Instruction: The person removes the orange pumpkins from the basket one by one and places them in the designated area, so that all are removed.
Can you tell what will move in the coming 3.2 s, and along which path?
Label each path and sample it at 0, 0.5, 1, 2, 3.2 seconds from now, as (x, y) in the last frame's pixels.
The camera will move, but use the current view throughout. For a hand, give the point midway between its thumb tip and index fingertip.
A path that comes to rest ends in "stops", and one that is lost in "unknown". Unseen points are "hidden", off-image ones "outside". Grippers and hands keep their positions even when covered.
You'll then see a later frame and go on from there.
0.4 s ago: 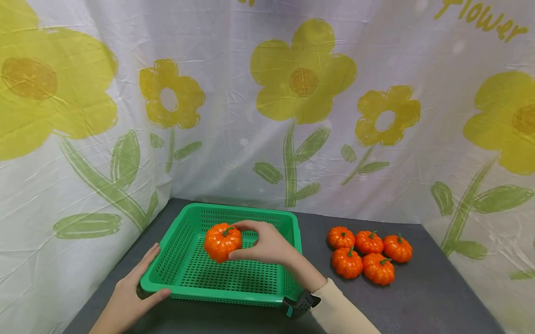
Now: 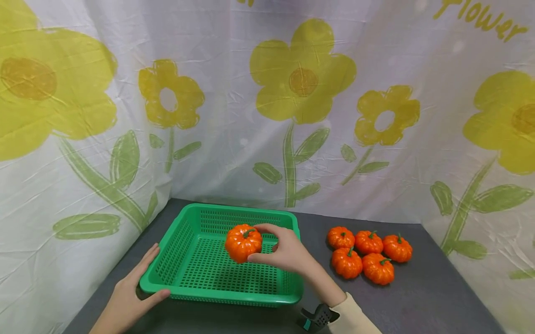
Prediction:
orange pumpkin: (243, 243) (272, 239) (300, 238) (368, 249) (417, 274)
right hand: (245, 241) (273, 239) (300, 240) (369, 253) (419, 277)

